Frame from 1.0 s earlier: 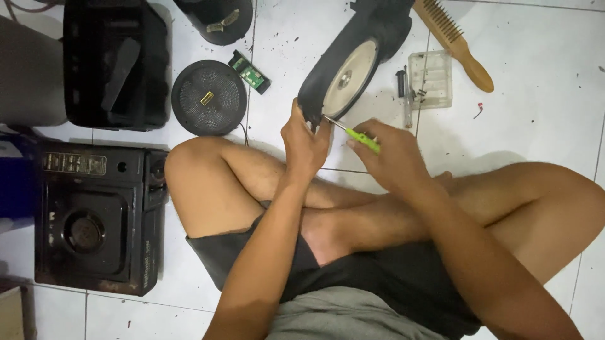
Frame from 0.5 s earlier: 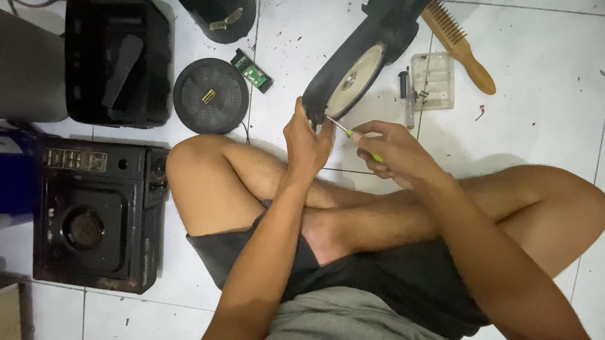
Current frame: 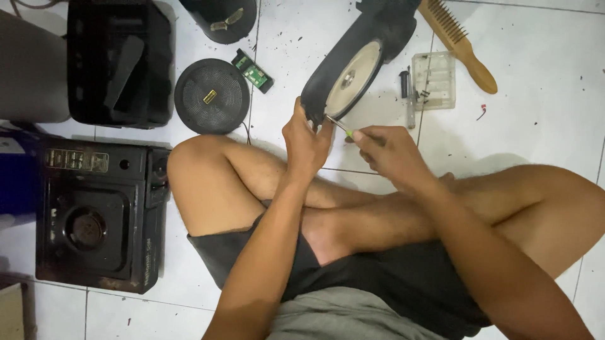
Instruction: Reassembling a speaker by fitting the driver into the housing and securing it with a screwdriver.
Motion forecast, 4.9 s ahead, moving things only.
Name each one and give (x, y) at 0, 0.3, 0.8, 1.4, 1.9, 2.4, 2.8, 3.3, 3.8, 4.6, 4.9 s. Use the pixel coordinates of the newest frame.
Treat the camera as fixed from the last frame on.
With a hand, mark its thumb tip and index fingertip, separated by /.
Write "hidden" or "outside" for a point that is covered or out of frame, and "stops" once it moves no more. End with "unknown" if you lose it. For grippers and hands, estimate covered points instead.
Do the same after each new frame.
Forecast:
black speaker housing panel with white driver: (357, 59) (357, 59) (356, 58) (354, 59) (359, 62) (360, 62) (351, 54) (350, 50) (344, 48) stops
green-handled screwdriver: (353, 135) (353, 133) (353, 133) (350, 134) (354, 140) (353, 134) (361, 132) (478, 73) (453, 72) (441, 75) (472, 61)
left hand: (330, 118)/(319, 100) (329, 120)/(319, 103) (328, 117)/(317, 101) (327, 118)/(317, 101) (327, 119)/(318, 105) (327, 120)/(319, 105) (326, 120)/(313, 102) (332, 126)/(297, 100) (332, 124)/(298, 98) (335, 121)/(303, 97) (335, 122)/(305, 101)
right hand: (355, 135)/(351, 141) (355, 140)/(349, 129) (351, 142)/(349, 115) (348, 142)/(344, 116) (352, 132)/(340, 120) (350, 136)/(335, 122) (362, 136)/(355, 132) (474, 86)/(477, 79) (455, 92)/(453, 74) (442, 93)/(451, 92) (473, 75)/(473, 71)

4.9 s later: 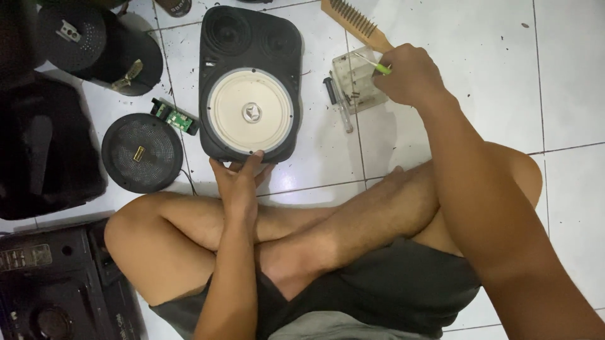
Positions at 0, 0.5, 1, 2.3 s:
black speaker housing panel with white driver: (251, 86) (250, 85) (252, 88) (259, 106)
green-handled screwdriver: (379, 67) (359, 88) (349, 101) (357, 101)
left hand: (258, 156)/(229, 140) (258, 156)/(229, 140) (263, 154)/(216, 140) (237, 161)/(224, 153)
right hand: (382, 81)/(384, 76) (372, 100)/(374, 98) (363, 105)/(367, 109) (365, 117)/(366, 124)

